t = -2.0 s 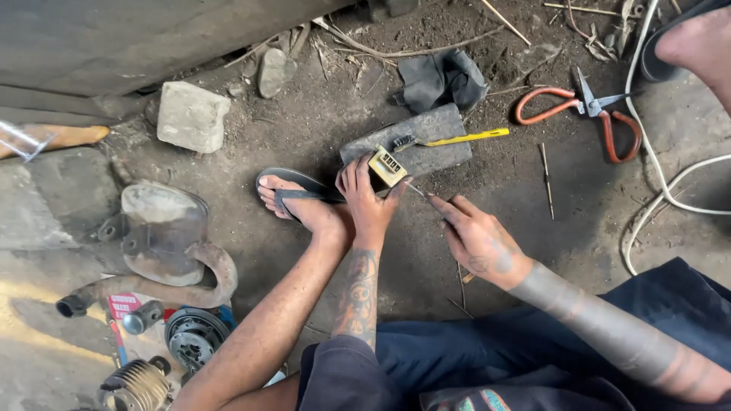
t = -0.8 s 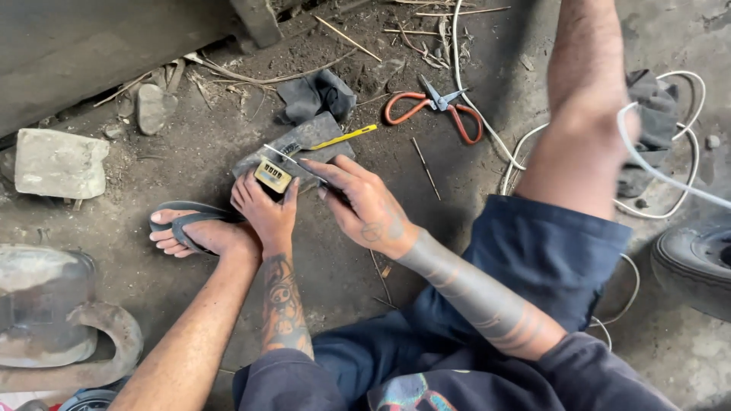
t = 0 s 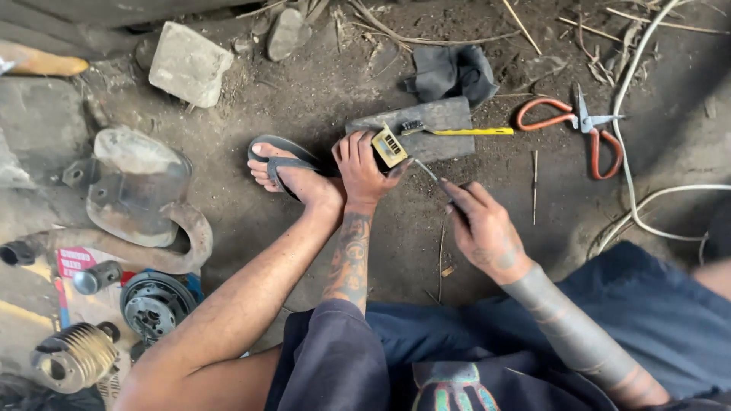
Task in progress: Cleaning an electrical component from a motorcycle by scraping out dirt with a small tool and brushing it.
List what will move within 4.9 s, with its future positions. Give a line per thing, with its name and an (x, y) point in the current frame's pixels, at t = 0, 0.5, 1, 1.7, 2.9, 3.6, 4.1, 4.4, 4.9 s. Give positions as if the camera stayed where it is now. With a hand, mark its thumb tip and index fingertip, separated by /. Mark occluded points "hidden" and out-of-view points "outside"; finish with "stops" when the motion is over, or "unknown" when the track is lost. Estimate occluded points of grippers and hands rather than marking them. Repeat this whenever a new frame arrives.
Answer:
yellowish plastic electrical module: (388, 150) (398, 150) (411, 156) stops
thin metal scraping tool with dark handle: (443, 186) (426, 187) (442, 190) (436, 191) (433, 191) (434, 189) (427, 178) (425, 180) (424, 190)
left hand: (414, 172)/(376, 132) (423, 168)/(387, 131) (430, 175)/(398, 138) (432, 177)/(398, 137) (434, 172)/(397, 140) stops
right hand: (450, 207)/(442, 187) (435, 207)/(423, 187) (450, 212)/(439, 191) (451, 217)/(431, 193) (450, 228)/(434, 191) (451, 232)/(436, 192) (444, 215)/(427, 177) (441, 208)/(426, 182) (441, 206)/(421, 189)

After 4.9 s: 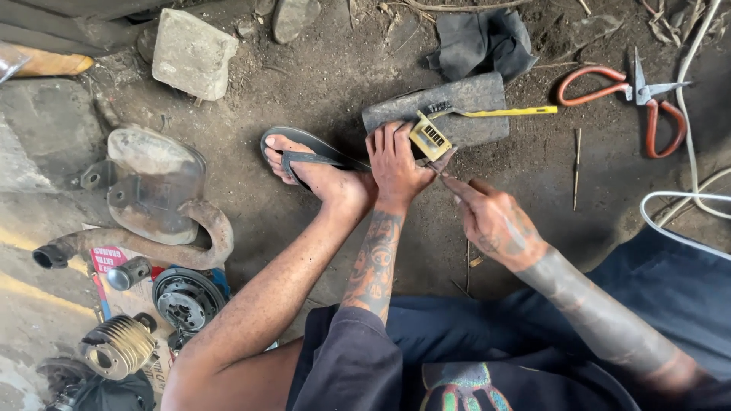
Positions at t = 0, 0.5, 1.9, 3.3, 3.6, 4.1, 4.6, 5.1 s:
thin metal scraping tool with dark handle: (447, 179) (462, 164) (459, 166) (440, 163) (442, 166) (447, 168) (444, 163) (450, 169)
left hand: (456, 154)/(414, 125) (453, 161)/(414, 122) (454, 164)/(411, 125) (443, 147)/(407, 127) (450, 159)/(407, 126) stops
right hand: (466, 197)/(444, 178) (476, 184)/(458, 165) (479, 186)/(456, 169) (466, 197)/(444, 156) (469, 203)/(447, 158) (466, 199)/(452, 160) (470, 204)/(446, 155) (446, 212)/(460, 163)

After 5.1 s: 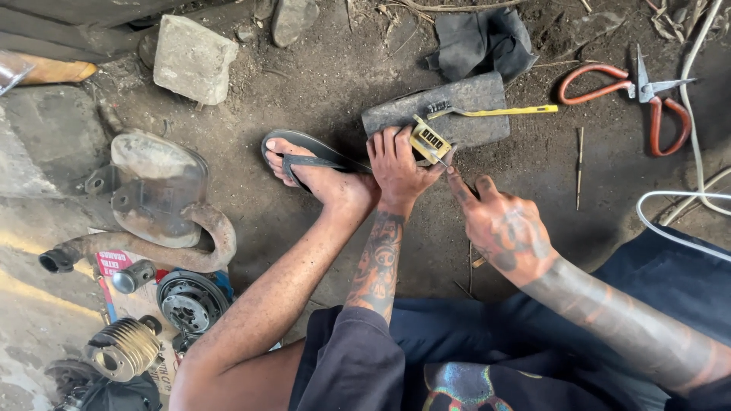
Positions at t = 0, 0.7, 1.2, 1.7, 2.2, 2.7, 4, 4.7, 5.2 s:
left hand: (455, 163)/(413, 127) (447, 161)/(408, 127) (447, 165)/(405, 127) (444, 150)/(409, 129) (449, 161)/(410, 129) (445, 150)/(410, 126) (457, 160)/(410, 130) (455, 161)/(410, 128) (450, 165)/(411, 128)
right hand: (447, 214)/(461, 165) (468, 209)/(447, 163) (462, 201)/(445, 169) (443, 199)/(447, 161) (458, 201)/(449, 170) (478, 213)/(453, 167) (473, 217)/(454, 173) (474, 207)/(452, 161) (453, 252)/(459, 160)

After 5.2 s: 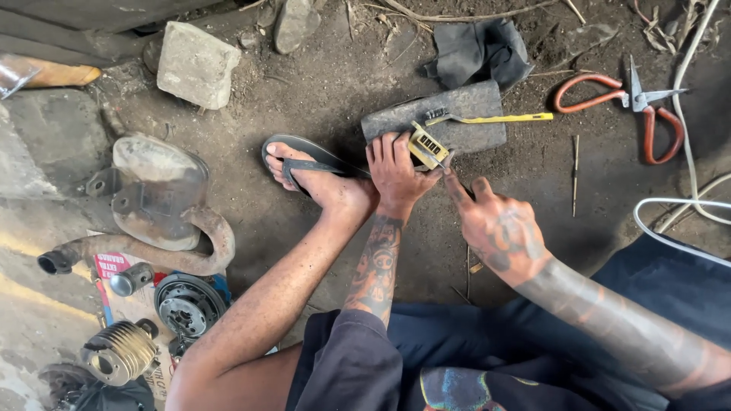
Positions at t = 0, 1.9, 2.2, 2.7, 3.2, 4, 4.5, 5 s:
yellowish plastic electrical module: (427, 148) (411, 156) (417, 189) outside outside outside (603, 388) (588, 374)
thin metal scraping tool with dark handle: (448, 172) (499, 197) (544, 187) (614, 268) hidden outside outside outside
left hand: (450, 170)/(412, 133) (438, 167)/(397, 139) (431, 209)/(401, 171) outside outside outside (540, 401)/(637, 261) (543, 324)/(597, 311)
right hand: (453, 256)/(460, 165) (518, 229)/(501, 194) (550, 206)/(547, 185) (623, 279)/(621, 258) unknown

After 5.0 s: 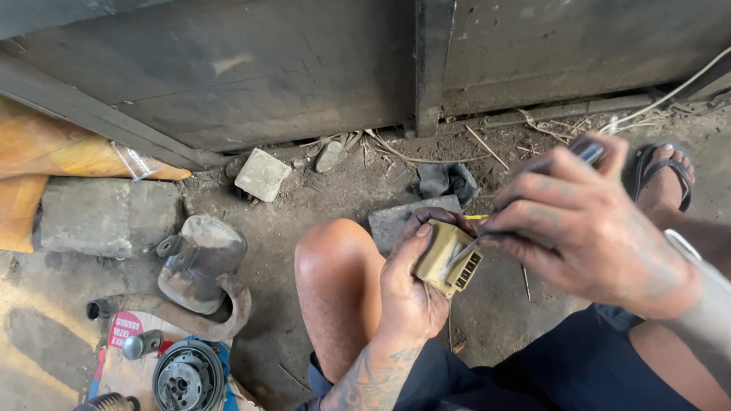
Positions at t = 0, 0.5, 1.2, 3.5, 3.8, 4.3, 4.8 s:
yellowish plastic electrical module: (448, 259) (437, 268) (448, 281) (472, 255) (475, 264) (458, 283) (462, 290)
thin metal scraping tool with dark handle: (508, 218) (505, 223) (504, 248) hidden hidden (537, 241) (541, 259)
left hand: (425, 233)/(442, 222) (416, 237)/(437, 226) (427, 256)/(448, 241) (450, 229)/(472, 208) (452, 243)/(471, 224) (439, 261)/(456, 246) (442, 267)/(463, 252)
right hand: (495, 249)/(491, 239) (500, 244)/(492, 216) (510, 260)/(507, 244) unknown

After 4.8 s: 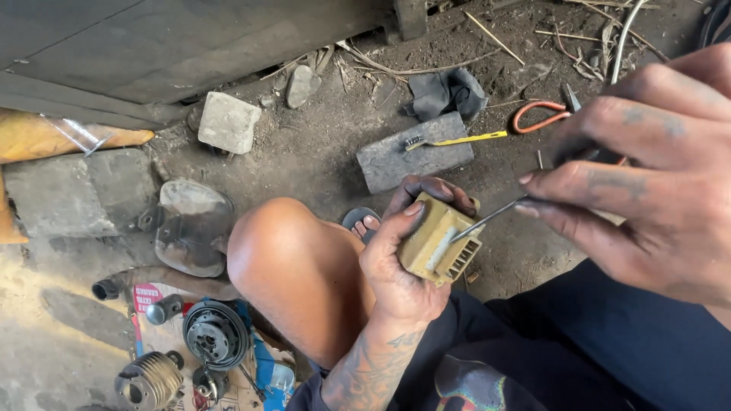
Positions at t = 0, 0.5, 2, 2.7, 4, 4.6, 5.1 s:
thin metal scraping tool with dark handle: (535, 196) (532, 212) (526, 212) (519, 218) (528, 216) (529, 214) (529, 220)
right hand: (517, 200)/(530, 196) (524, 220)/(529, 211) (517, 212)/(520, 208) (513, 214)/(515, 209) (531, 212)/(522, 210) (529, 214)/(528, 203) (538, 225)/(528, 219)

